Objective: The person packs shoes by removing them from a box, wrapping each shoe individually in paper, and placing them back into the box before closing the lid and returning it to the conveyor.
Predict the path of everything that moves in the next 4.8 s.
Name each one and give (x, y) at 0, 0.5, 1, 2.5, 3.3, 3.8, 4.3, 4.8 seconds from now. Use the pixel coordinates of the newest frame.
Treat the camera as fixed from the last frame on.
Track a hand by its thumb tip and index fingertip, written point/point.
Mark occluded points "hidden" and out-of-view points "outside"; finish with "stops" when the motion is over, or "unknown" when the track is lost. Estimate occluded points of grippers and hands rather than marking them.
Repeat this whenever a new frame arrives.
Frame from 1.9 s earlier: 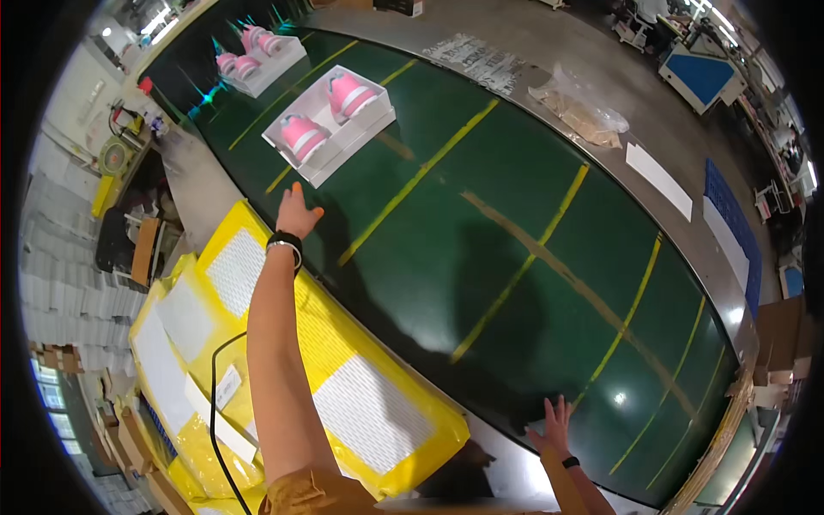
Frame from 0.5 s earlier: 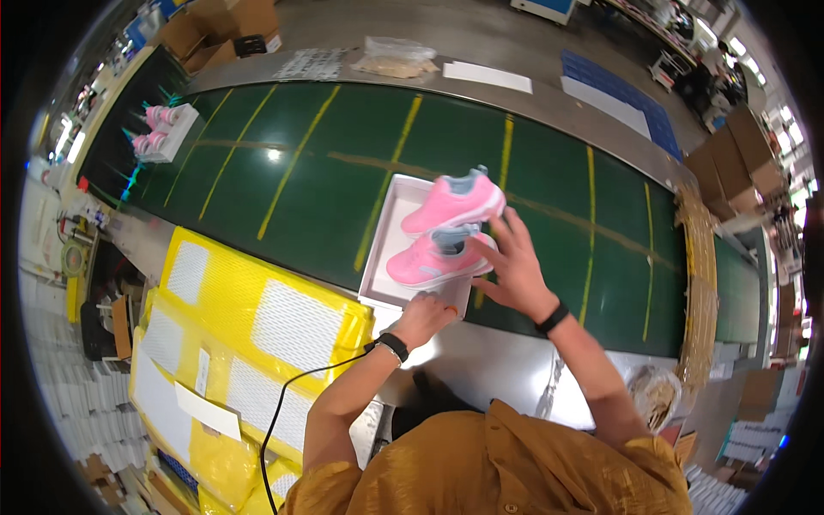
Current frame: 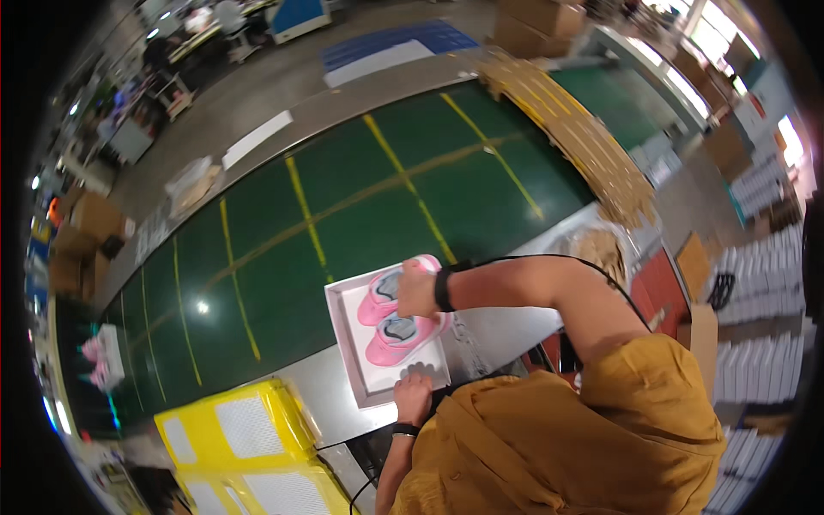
white shoe box: (384, 337) (382, 327) (405, 315) (332, 356) (344, 372) stops
white GEOX box lid: hidden hidden (452, 353) (432, 310) (431, 292) stops
pink sneaker: (403, 337) (477, 266) (507, 274) stops
pink sneaker: (390, 291) (506, 235) (540, 260) stops
white wrapping paper sheet: hidden hidden hidden hidden (277, 488) (311, 455) (364, 399) (408, 360)
left hand: (429, 385)/(428, 384) (432, 384)/(428, 379) (429, 368)/(419, 361) (386, 402)/(380, 401) (297, 488)/(300, 487) (291, 471)/(282, 463) (279, 474)/(279, 482) (258, 407)/(252, 416)
right hand: (440, 316)/(423, 310) (522, 295)/(522, 279) (496, 349)/(500, 308) (427, 340)/(425, 314) (401, 360)/(386, 336) (386, 394)/(374, 385) (472, 319)/(457, 300) (546, 283)/(553, 254)

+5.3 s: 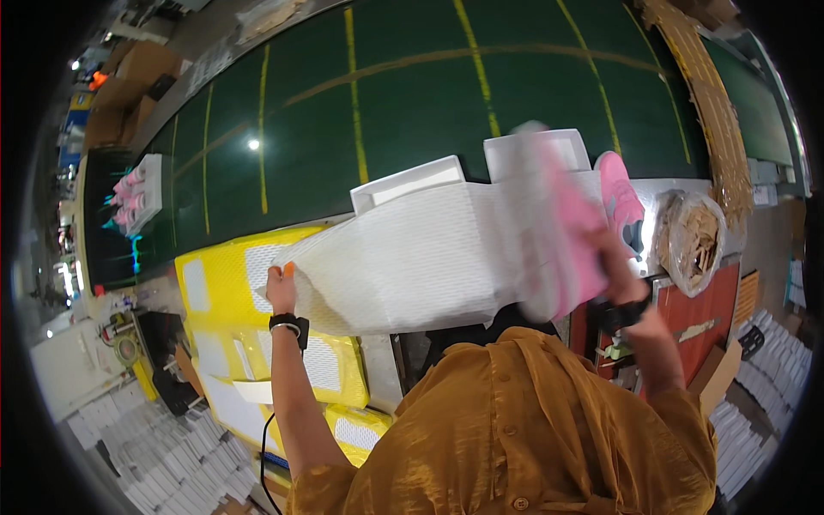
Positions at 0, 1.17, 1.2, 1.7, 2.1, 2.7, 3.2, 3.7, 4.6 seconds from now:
white GEOX box lid: (534, 157) (534, 157) (534, 157) (534, 157) (534, 157) (534, 157) (534, 157) (541, 184) (549, 227)
pink sneaker: (621, 202) (621, 202) (621, 202) (637, 188) (440, 249) (443, 239) (459, 236) hidden hidden
pink sneaker: (564, 238) (392, 243) (394, 240) (395, 237) hidden hidden hidden hidden hidden
white wrapping paper sheet: (418, 257) (443, 237) (444, 239) (463, 230) (473, 203) (484, 244) (437, 248) stops
left hand: (289, 264)/(282, 273) (430, 250)/(421, 232) (437, 248)/(428, 227) (442, 279)/(437, 259) (439, 279)/(448, 262) (434, 232)/(418, 235) (391, 240)/(371, 216) (444, 284)/(438, 250) (501, 268)/(474, 244)
right hand: (579, 234)/(574, 208) (500, 246)/(496, 226) (517, 241)/(515, 224) (638, 238)/(650, 229) (509, 287)/(510, 259) (512, 272)/(497, 278) (449, 322)/(446, 312) (495, 203)/(505, 190) (610, 271)/(594, 257)

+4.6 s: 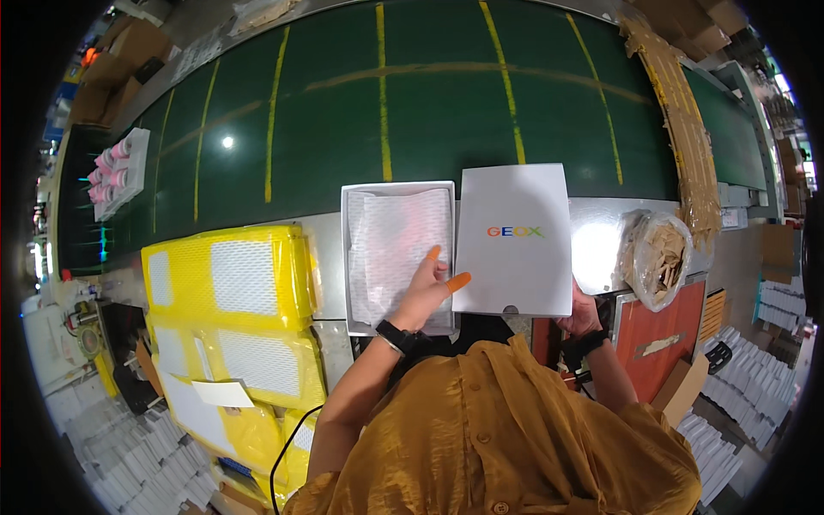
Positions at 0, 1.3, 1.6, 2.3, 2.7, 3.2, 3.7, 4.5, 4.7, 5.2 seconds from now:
white shoe box: (399, 257) (392, 257) (394, 253) (721, 146) hidden hidden hidden hidden hidden hidden
white GEOX box lid: (514, 239) (393, 253) (390, 250) (717, 143) hidden hidden hidden hidden hidden hidden
white rectangular card: (223, 394) (223, 394) (223, 394) (223, 394) (223, 394) (223, 394) (219, 399) (259, 459) stops
left hand: (465, 277)/(439, 253) (351, 277)/(344, 268) (343, 276)/(367, 275) (438, 253)/(447, 249) (436, 288)/(447, 285) (313, 387)/(317, 384) (246, 390)/(256, 396) (273, 439)/(278, 437) (275, 425)/(280, 426) (363, 315)/(343, 296)
right hand: (573, 283)/(557, 270) (429, 262)/(448, 233) (433, 275)/(439, 242) (707, 184)/(709, 182) (510, 219)/(501, 204) (468, 291)/(456, 277) (462, 307)/(460, 294) unknown

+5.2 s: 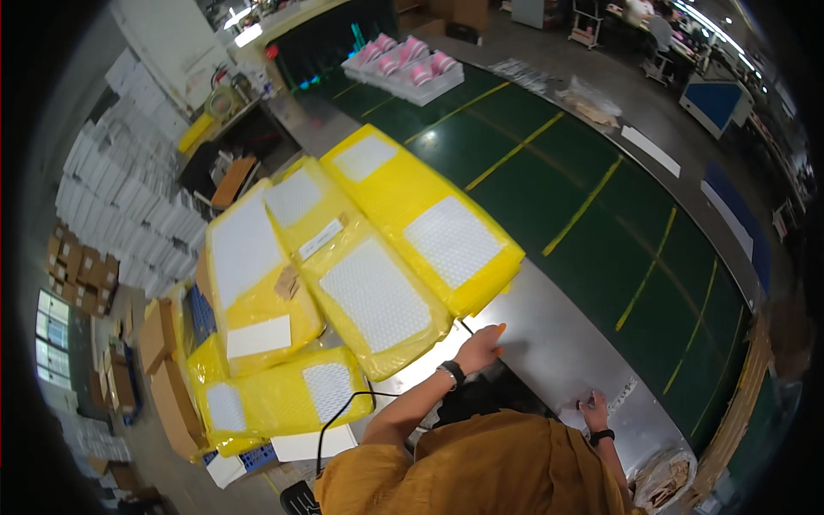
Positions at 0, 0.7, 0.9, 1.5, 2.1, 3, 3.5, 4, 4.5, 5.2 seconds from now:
left hand: (499, 351)/(500, 326) (512, 369)/(513, 323) (512, 370)/(514, 324) (510, 338)/(526, 301) (506, 346)/(515, 308) (505, 340)/(518, 304) (511, 338)/(511, 303) (519, 325)/(523, 305) (509, 319)/(514, 301) (505, 312)/(511, 295)
right hand: (577, 407)/(590, 391) (582, 423)/(600, 402) (583, 421)/(599, 403) (579, 401)/(618, 390) (581, 403)/(609, 393) (571, 402)/(608, 392) (564, 406)/(604, 392) stops

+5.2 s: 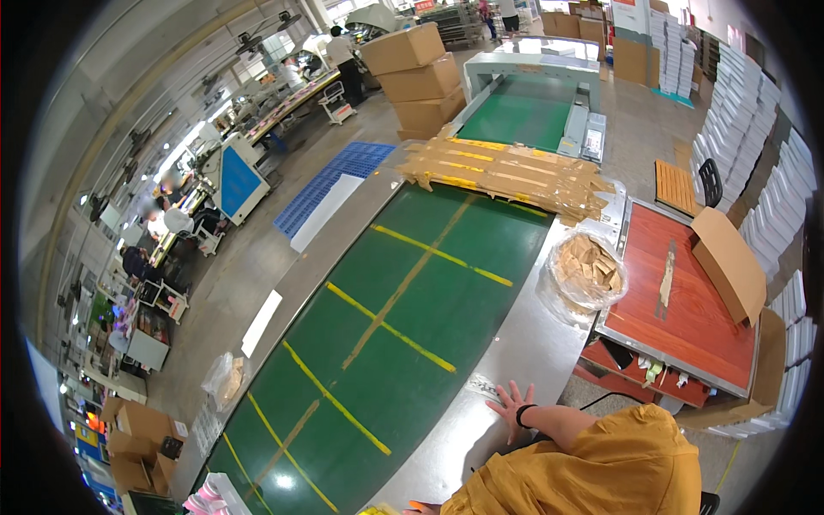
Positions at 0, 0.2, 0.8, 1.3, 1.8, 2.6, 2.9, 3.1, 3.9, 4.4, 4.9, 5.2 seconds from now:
left hand: (427, 503)/(411, 499) (426, 502)/(411, 498) (426, 505)/(411, 501) (427, 503)/(412, 500) (435, 503)/(417, 501) (425, 502)/(406, 498) (421, 502)/(404, 498) (421, 504)/(407, 500) (431, 505)/(416, 503) (465, 495)/(420, 492) (466, 492)/(420, 489) (414, 489)/(417, 480)

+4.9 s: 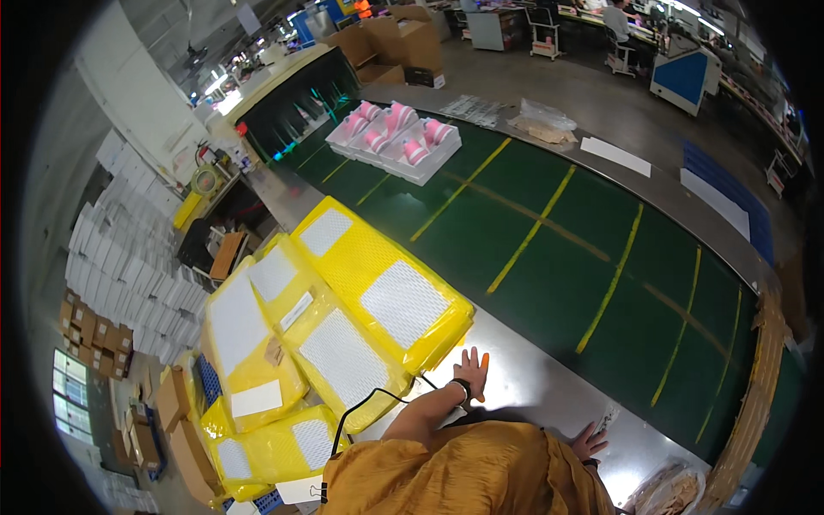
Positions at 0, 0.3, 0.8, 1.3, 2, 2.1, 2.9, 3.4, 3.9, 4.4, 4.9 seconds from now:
white shoe box: (422, 151) (422, 151) (422, 151) (425, 139) (522, 263) (529, 273) (553, 355) (565, 356) (600, 371) (590, 372) (564, 351)
pink sneaker: (413, 152) (413, 152) (413, 152) (419, 143) (536, 291) (540, 303) (547, 387) (617, 396) (642, 442) (633, 446) (633, 446)
pink sneaker: (436, 131) (436, 131) (436, 131) (437, 125) (570, 254) (577, 270) (587, 373) (638, 401) (664, 457) (651, 465) (651, 465)
left hand: (480, 399)/(484, 353) (495, 355)/(502, 354) (433, 215)/(423, 201) (425, 189)/(410, 169) (515, 345)/(520, 342) (513, 359)/(518, 356) (532, 427)/(537, 425) (513, 403)/(539, 393) (543, 417)/(544, 416) (545, 419)/(542, 411) (532, 402)/(530, 393)
right hand: (555, 448)/(597, 424) (572, 450)/(605, 425) (573, 439)/(608, 416) (572, 393)/(599, 380) (585, 349)/(600, 326) (588, 339)/(602, 312) (556, 399)/(556, 392) (628, 437)/(628, 427) (607, 468)/(632, 454) (564, 432)/(596, 399) (555, 426)/(587, 394)

